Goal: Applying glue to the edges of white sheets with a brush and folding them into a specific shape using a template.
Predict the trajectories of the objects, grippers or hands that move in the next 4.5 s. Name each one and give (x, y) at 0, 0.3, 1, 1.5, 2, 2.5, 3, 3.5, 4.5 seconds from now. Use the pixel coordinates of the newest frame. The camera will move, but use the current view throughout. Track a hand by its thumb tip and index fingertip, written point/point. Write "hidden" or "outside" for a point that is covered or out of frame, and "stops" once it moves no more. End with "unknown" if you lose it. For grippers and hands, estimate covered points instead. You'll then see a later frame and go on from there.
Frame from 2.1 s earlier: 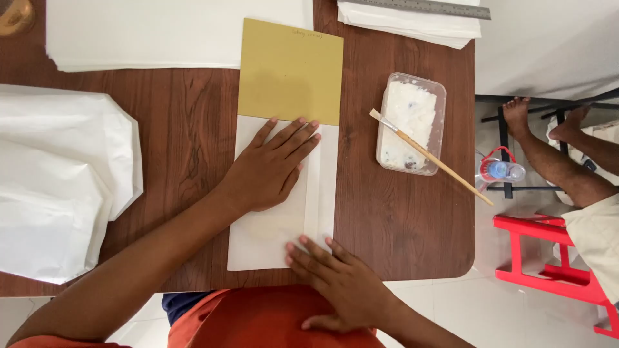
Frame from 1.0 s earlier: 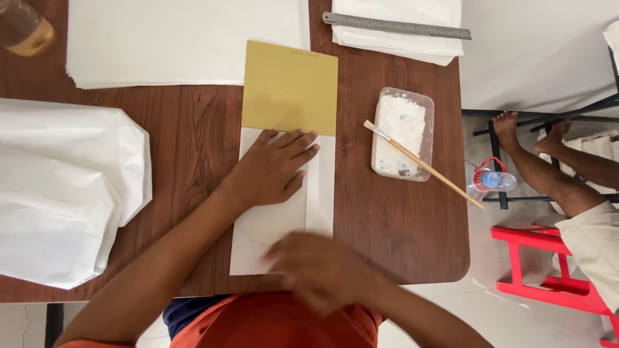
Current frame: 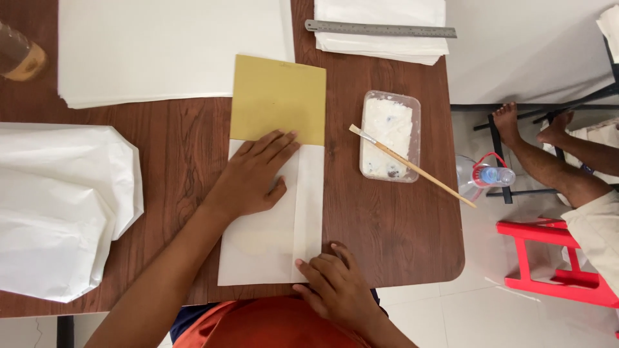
wooden-handled glue brush: (413, 166) (413, 166) (413, 166) (466, 165) (466, 150) (472, 164) (482, 177) (494, 161) (499, 162)
left hand: (282, 177)/(297, 145) (273, 180)/(285, 153) (277, 177)/(289, 155) (266, 190)/(320, 178) (287, 188)/(319, 177) (300, 189)/(319, 178) (301, 189)/(320, 177) (304, 187)/(319, 172) (299, 197)/(307, 180)
right hand: (294, 284)/(298, 265) (321, 273)/(326, 259) (428, 214)/(411, 203) (501, 170)/(470, 165) (467, 156)/(450, 144) (477, 171)/(457, 160) (488, 183)/(464, 175) (509, 165)/(470, 166) (529, 166)/(498, 167)

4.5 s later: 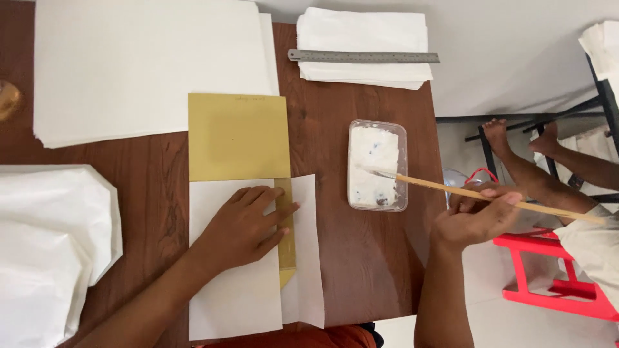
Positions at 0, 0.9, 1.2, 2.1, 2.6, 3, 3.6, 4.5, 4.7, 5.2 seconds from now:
wooden-handled glue brush: (484, 196) (394, 252) (403, 242) (401, 237) (401, 236) (411, 200) (404, 233) (412, 239) (385, 234) (398, 241)
left hand: (283, 230)/(292, 212) (299, 244)/(302, 215) (299, 243)/(300, 211) (298, 243)/(298, 201) (298, 244)/(299, 201) (297, 244)/(299, 201) (298, 244)/(301, 197) (305, 241)/(304, 192) (308, 234)/(303, 189) (309, 236)/(302, 186)
right hand: (514, 199)/(484, 198) (397, 258)/(374, 239) (407, 245)/(382, 239) (407, 235)/(384, 233) (404, 233)/(383, 232) (430, 196)/(401, 205) (405, 233)/(385, 225) (415, 244)/(394, 231) (392, 237)/(371, 229) (400, 247)/(379, 229)

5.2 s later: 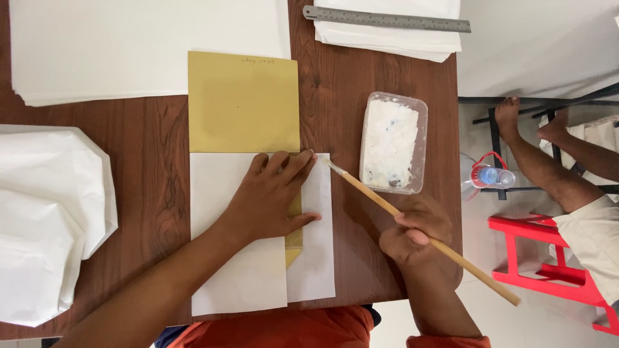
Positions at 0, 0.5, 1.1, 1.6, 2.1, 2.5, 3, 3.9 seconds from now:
wooden-handled glue brush: (418, 228) (431, 245) (434, 246) (443, 233) (461, 222) (505, 201) (507, 208) (513, 188)
left hand: (317, 216)/(312, 164) (317, 217)/(311, 163) (318, 219)/(312, 163) (320, 231)/(313, 164) (321, 233)/(314, 160) (321, 234)/(317, 158) (316, 206)/(317, 159) (314, 202)/(314, 158)
right hand: (420, 235)/(396, 214) (428, 243)/(401, 235) (429, 242)/(405, 232) (442, 224)/(407, 231) (468, 221)/(426, 221) (509, 199)/(481, 187) (505, 204)/(478, 193) (534, 183)/(490, 187)

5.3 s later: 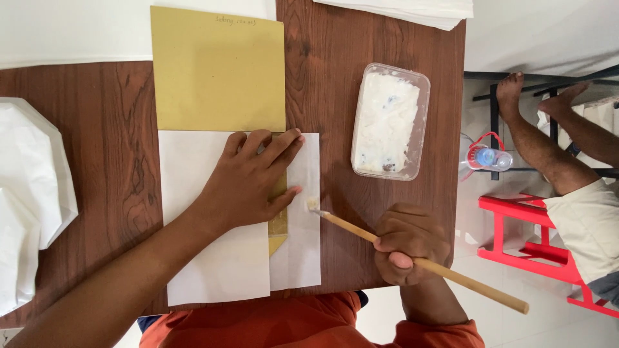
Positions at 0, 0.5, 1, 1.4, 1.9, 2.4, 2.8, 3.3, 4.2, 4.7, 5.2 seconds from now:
wooden-handled glue brush: (417, 258) (424, 241) (425, 245) (481, 242) (501, 199) (512, 210) (522, 205) (397, 289) (398, 307) (396, 309) (413, 328)
right hand: (400, 258)/(384, 245) (413, 243)/(390, 234) (421, 251)/(392, 242) (509, 243)/(476, 244) (501, 193)/(468, 189) (516, 207)/(477, 199) (544, 203)/(498, 202) (422, 304)/(404, 295) (405, 321)/(386, 299) (405, 323)/(383, 305) (415, 330)/(393, 317)

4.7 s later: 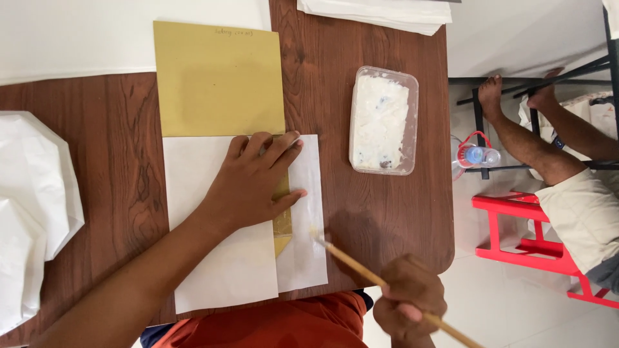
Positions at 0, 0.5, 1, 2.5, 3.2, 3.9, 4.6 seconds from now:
wooden-handled glue brush: (404, 296) (423, 312) (420, 327) (474, 336) (432, 313) (418, 162) (410, 164)
right hand: (415, 306)/(392, 294) (425, 313)/(402, 305) (422, 329)/(396, 319) outside/(455, 327) (433, 312)/(403, 303) (450, 180)/(429, 169) (383, 211)/(372, 204)

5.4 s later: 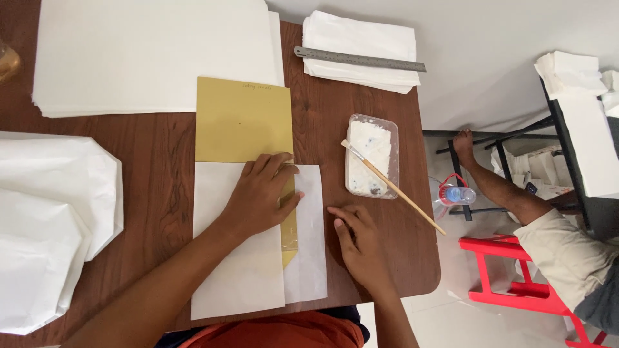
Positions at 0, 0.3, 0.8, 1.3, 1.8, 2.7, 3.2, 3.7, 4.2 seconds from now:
left hand: (299, 194)/(295, 174) (284, 182)/(284, 177) (238, 157)/(242, 175) (249, 231)/(248, 188) (252, 230)/(248, 183) (252, 227)/(246, 182) (258, 209)/(266, 172) (263, 188)/(268, 159) (262, 186)/(266, 159)
right hand: (340, 221)/(329, 207) (332, 215)/(320, 203) (317, 218)/(301, 203) (299, 218)/(292, 189) (294, 223)/(286, 195) (276, 291)/(269, 246) (292, 340)/(273, 316) (287, 276)/(285, 234) outside/(289, 311)

